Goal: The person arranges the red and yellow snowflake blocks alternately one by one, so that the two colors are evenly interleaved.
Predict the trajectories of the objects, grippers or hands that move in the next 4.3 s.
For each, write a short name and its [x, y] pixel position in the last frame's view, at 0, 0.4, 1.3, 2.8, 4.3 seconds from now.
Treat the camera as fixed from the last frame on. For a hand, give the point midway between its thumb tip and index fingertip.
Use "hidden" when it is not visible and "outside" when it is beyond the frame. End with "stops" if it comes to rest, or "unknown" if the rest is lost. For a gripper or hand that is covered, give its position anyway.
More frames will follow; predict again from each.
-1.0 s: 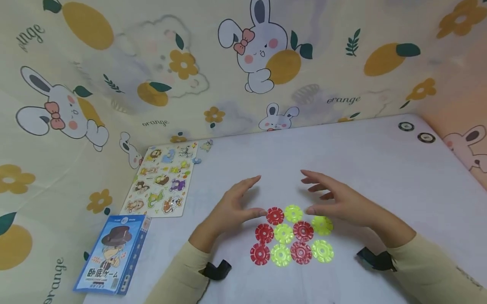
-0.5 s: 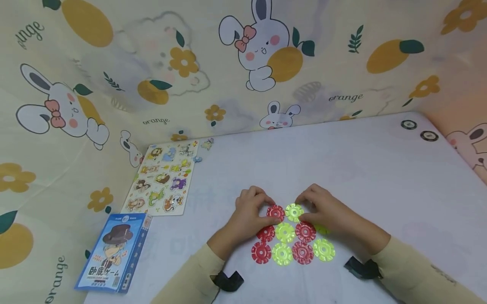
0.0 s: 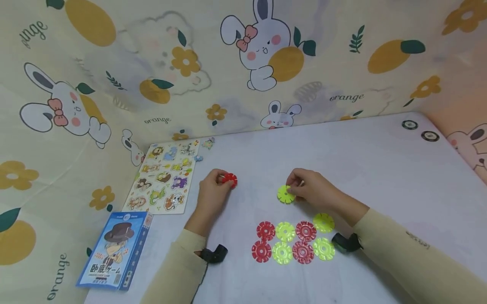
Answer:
red snowflake block: [230, 180] [217, 174] [221, 171] stops
yellow snowflake block: [287, 194] [261, 177] [237, 170] stops
red snowflake block: [306, 231] [306, 231] [306, 231] [306, 231] [296, 195]
left hand: [236, 179] [218, 172] [228, 176] [236, 178] unknown
right hand: [291, 189] [271, 173] [243, 184] [248, 170] [297, 191]

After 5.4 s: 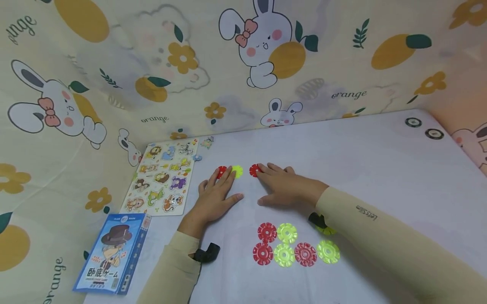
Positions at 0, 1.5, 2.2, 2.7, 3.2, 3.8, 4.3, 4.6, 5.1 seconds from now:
yellow snowflake block: [327, 230] [327, 230] [320, 213] [290, 176] [283, 173] [266, 168] stops
right hand: [262, 188] [325, 190] [321, 208] [297, 176] [290, 190] [271, 185] [269, 185] [268, 180] [274, 210]

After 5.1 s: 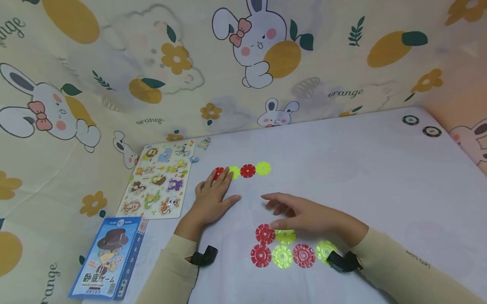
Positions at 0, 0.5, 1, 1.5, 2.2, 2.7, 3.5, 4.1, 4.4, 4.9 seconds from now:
red snowflake block: [265, 234] [266, 232] [288, 194] [297, 171] [282, 165] stops
yellow snowflake block: [285, 236] [285, 236] [285, 236] [285, 236] [285, 236] [285, 236] [285, 236] [289, 230] [305, 190] [306, 167]
right hand: [271, 211] [268, 235] [290, 189] [304, 173] [283, 179] [279, 180] [293, 204] [292, 227] [307, 186] [309, 175]

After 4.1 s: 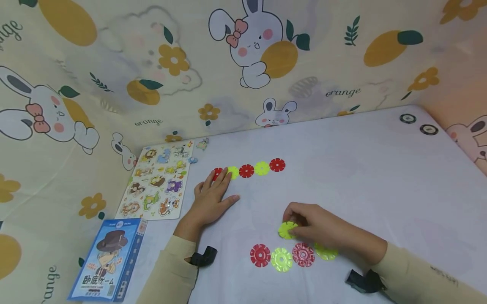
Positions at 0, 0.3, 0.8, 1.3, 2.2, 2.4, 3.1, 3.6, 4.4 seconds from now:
yellow snowflake block: [288, 230] [304, 189] [304, 166] [294, 161] stops
red snowflake block: [303, 255] [303, 255] [303, 255] [303, 255] [303, 255] [303, 255] [304, 236] [321, 165] [308, 157]
right hand: [291, 227] [306, 185] [308, 174] [296, 176] [305, 183] [305, 217] [307, 230] [331, 162] [311, 174]

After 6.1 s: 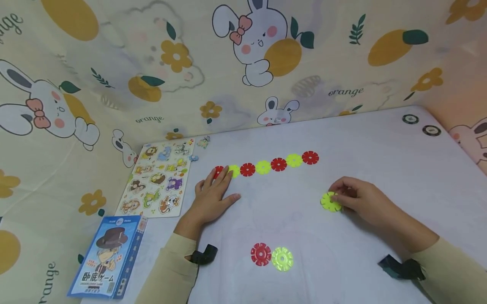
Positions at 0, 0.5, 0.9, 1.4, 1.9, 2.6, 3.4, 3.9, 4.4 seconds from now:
yellow snowflake block: [331, 201] [333, 157] [328, 154] stops
red snowflake block: [261, 254] [261, 254] [261, 254] [261, 254] [261, 254] [261, 255] [320, 182] [356, 153] [347, 151]
right hand: [335, 195] [342, 155] [331, 167] [327, 168] [302, 182] [262, 254] [323, 176] [364, 153] [348, 162]

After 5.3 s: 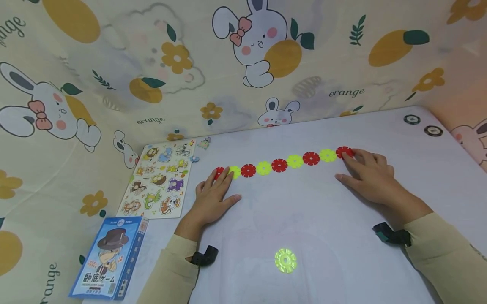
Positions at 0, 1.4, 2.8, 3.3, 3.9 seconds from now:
yellow snowflake block: [285, 260] [285, 260] [353, 157] [366, 151] [362, 150]
right hand: [344, 166] [294, 246] [362, 151] [368, 154] [358, 159]

